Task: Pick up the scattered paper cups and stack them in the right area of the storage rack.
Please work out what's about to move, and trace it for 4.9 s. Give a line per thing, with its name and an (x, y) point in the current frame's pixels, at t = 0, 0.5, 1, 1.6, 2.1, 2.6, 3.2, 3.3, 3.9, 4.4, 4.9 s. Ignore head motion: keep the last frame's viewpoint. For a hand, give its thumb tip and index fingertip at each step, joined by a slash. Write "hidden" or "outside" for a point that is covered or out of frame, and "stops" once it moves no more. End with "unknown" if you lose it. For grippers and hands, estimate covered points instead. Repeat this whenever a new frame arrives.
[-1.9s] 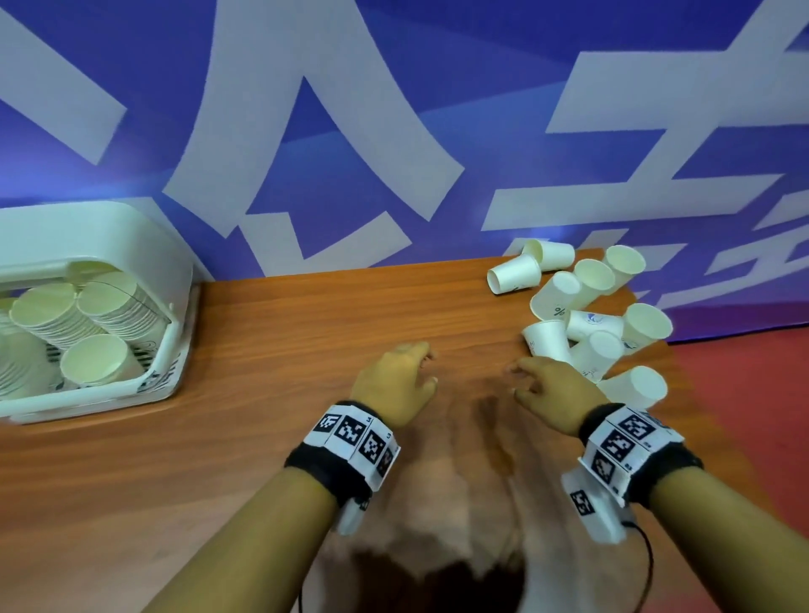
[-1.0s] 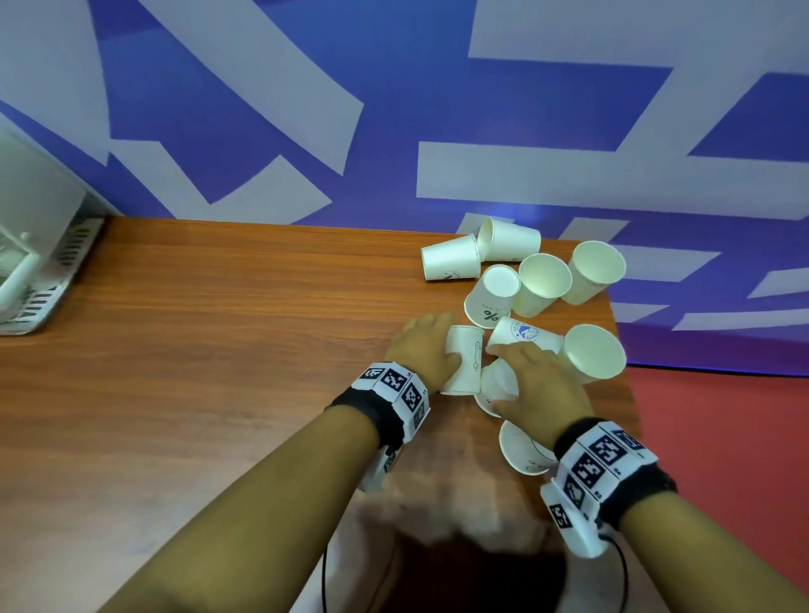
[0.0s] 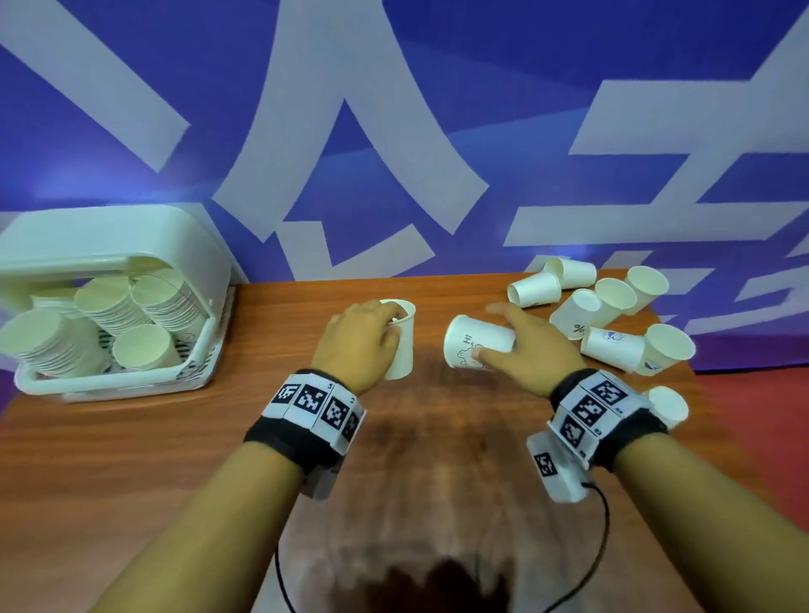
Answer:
white paper cup: (398, 339) (307, 342) (179, 339) (60, 311) (107, 335) (70, 336) hidden hidden hidden hidden hidden
white paper cup with HI doodle: (478, 344) (402, 333) (281, 314) (174, 314) (192, 318) (138, 320) (131, 343) stops
left hand: (393, 324)/(402, 318) (309, 327)/(318, 313) (199, 336)/(207, 331) (79, 339)/(90, 337) (99, 359)/(125, 354) (61, 327)/(64, 287) (57, 339)/(62, 289) (69, 343)/(79, 299) (307, 397)/(315, 371) (469, 383)/(474, 362) (633, 403)/(620, 358)
right hand: (475, 351)/(487, 306) (396, 335)/(405, 281) (283, 324)/(301, 316) (155, 324)/(171, 323) (172, 327)/(180, 328) (117, 339)/(112, 335) (118, 350)/(111, 338) (128, 348)/(123, 339) (363, 398)/(353, 395) (524, 389)/(513, 375) (676, 357)/(657, 332)

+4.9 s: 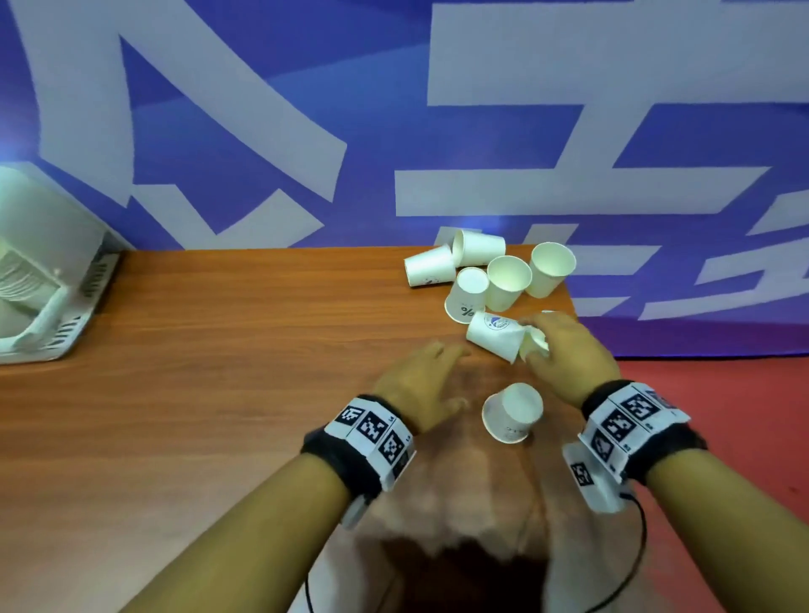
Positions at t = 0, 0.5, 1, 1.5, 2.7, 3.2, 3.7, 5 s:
white paper cup with HELLO smiley: (512, 412) (526, 408) (428, 358) (23, 385) outside outside outside hidden
white paper cup with blue logo: (536, 341) (547, 334) (523, 346) (151, 368) outside outside outside outside
left hand: (466, 402)/(469, 350) (537, 421)/(530, 384) (431, 391)/(400, 355) (23, 421)/outside outside outside outside outside
right hand: (531, 352)/(521, 321) (544, 356)/(541, 320) (547, 352)/(542, 346) (150, 378)/(162, 368) outside outside outside (36, 360)/(41, 356)

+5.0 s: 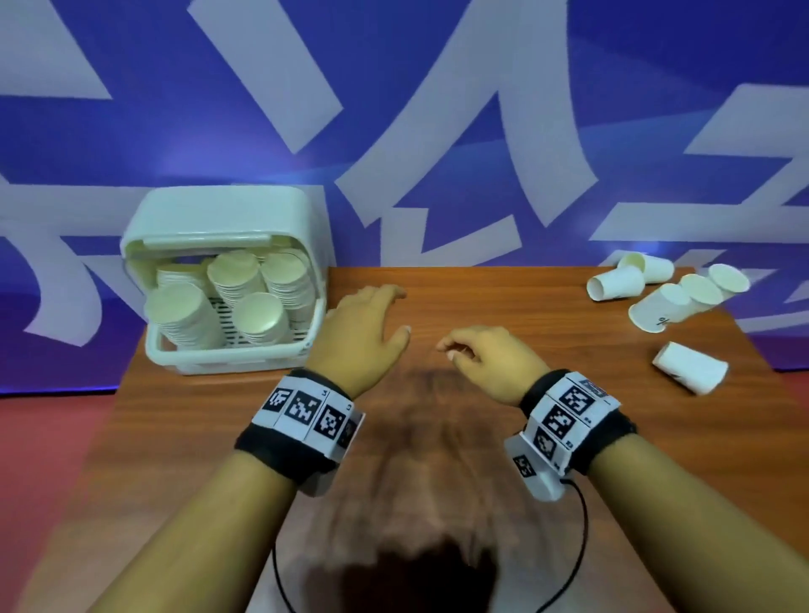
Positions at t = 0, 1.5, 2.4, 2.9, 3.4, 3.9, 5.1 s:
white paper cup with blue logo: (690, 368) (689, 369) (596, 336) (453, 332) (289, 315) (233, 291) (219, 304)
white paper cup with percent sign: (660, 308) (654, 312) (653, 318) (542, 333) (395, 296) (315, 268) (253, 283)
left hand: (411, 326)/(409, 293) (704, 374)/(712, 347) (622, 355)/(593, 301) (481, 351)/(444, 303) (313, 329)/(276, 278) (248, 307)/(233, 257) (207, 311)/(195, 251)
right hand: (450, 353)/(435, 351) (684, 311)/(657, 279) (675, 336)/(683, 304) (542, 357)/(551, 281) (419, 310)/(413, 306) (315, 296)/(310, 288) (255, 288)/(259, 291)

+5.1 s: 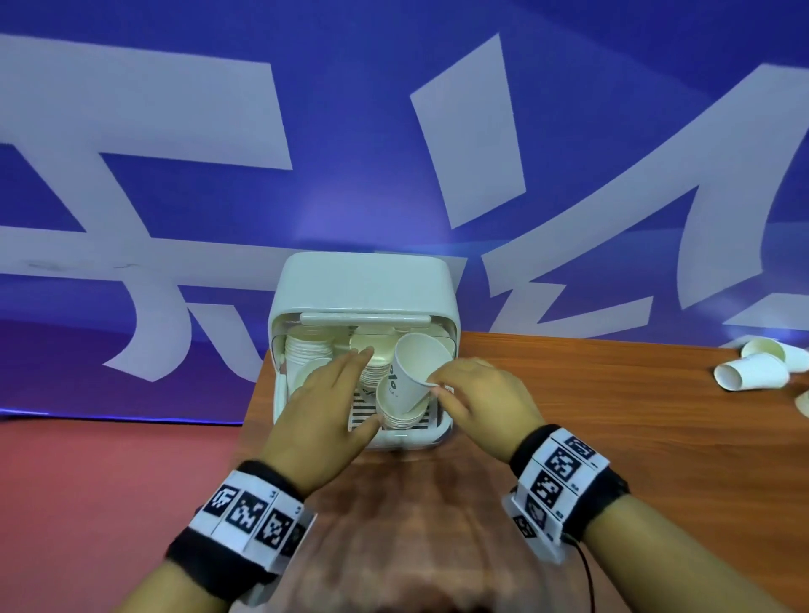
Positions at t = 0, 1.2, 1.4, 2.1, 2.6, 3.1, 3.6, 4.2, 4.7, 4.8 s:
white paper cup with percent sign: (415, 372) (392, 388) stops
white paper cup with black print: (751, 373) (751, 373) (751, 373) (751, 373) (751, 373) (768, 374) (792, 394) (753, 420) (699, 449) (687, 449)
white paper cup with HELLO smiley: (803, 403) (803, 403) (803, 403) (803, 403) (803, 403) (806, 396) (803, 410) (762, 426) (689, 432) (677, 431)
left hand: (384, 411)/(373, 342) (452, 407)/(443, 341) (588, 429)/(575, 380) outside outside (792, 388)/(773, 351) outside/(791, 360) (804, 441)/(739, 384) (735, 482)/(687, 414) (720, 480)/(675, 406)
right hand: (435, 387)/(430, 386) (489, 418)/(474, 385) (637, 451)/(614, 438) outside outside outside outside outside (789, 451)/(757, 437) (772, 450)/(742, 436)

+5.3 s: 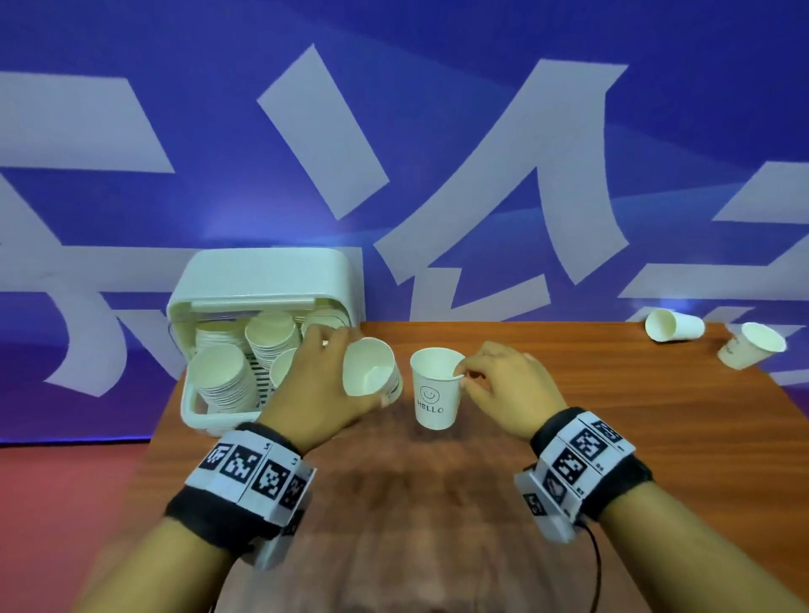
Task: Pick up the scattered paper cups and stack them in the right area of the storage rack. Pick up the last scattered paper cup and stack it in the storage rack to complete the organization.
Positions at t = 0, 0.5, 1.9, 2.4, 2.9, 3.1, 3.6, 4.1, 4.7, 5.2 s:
white paper cup with black print: (372, 372) (263, 353) (262, 385) hidden hidden hidden hidden hidden hidden hidden
white paper cup with HELLO smiley: (436, 387) (362, 374) (280, 350) (292, 373) (284, 370) stops
white paper cup: (674, 326) (674, 326) (674, 326) (674, 326) (674, 326) (674, 326) (674, 326) (674, 326) (675, 325) (684, 343)
left hand: (391, 398)/(366, 338) (280, 376)/(255, 318) (261, 385)/(237, 305) (258, 386)/(233, 306) (372, 390)/(357, 327) (476, 400)/(457, 342) (647, 397)/(631, 374) (736, 359)/(711, 336) (699, 350)/(683, 333) (708, 336)/(703, 333)
right hand: (461, 375)/(453, 369) (378, 366)/(375, 359) (295, 350)/(292, 344) (305, 392)/(298, 360) (417, 397)/(406, 371) (524, 417)/(509, 393) (679, 419)/(662, 403) (789, 381)/(769, 352) (765, 358)/(754, 333) (783, 354)/(761, 341)

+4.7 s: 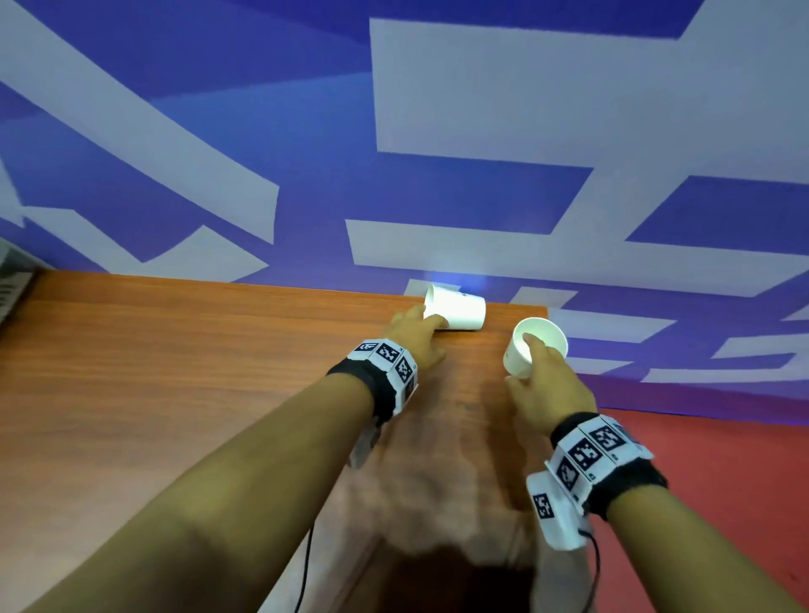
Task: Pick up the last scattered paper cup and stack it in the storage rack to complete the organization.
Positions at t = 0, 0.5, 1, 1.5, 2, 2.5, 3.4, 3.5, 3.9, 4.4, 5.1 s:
white paper cup: (455, 308) (421, 340) (249, 369) outside outside outside outside outside outside hidden hidden
white paper cup with black doodle: (533, 346) (510, 360) (305, 368) outside outside outside outside outside outside outside outside
left hand: (440, 352)/(444, 323) (418, 338)/(429, 332) (207, 347)/(239, 326) outside outside outside outside outside outside outside outside
right hand: (511, 376)/(526, 335) (518, 377)/(508, 352) (288, 380)/(289, 358) outside outside outside outside outside outside outside outside

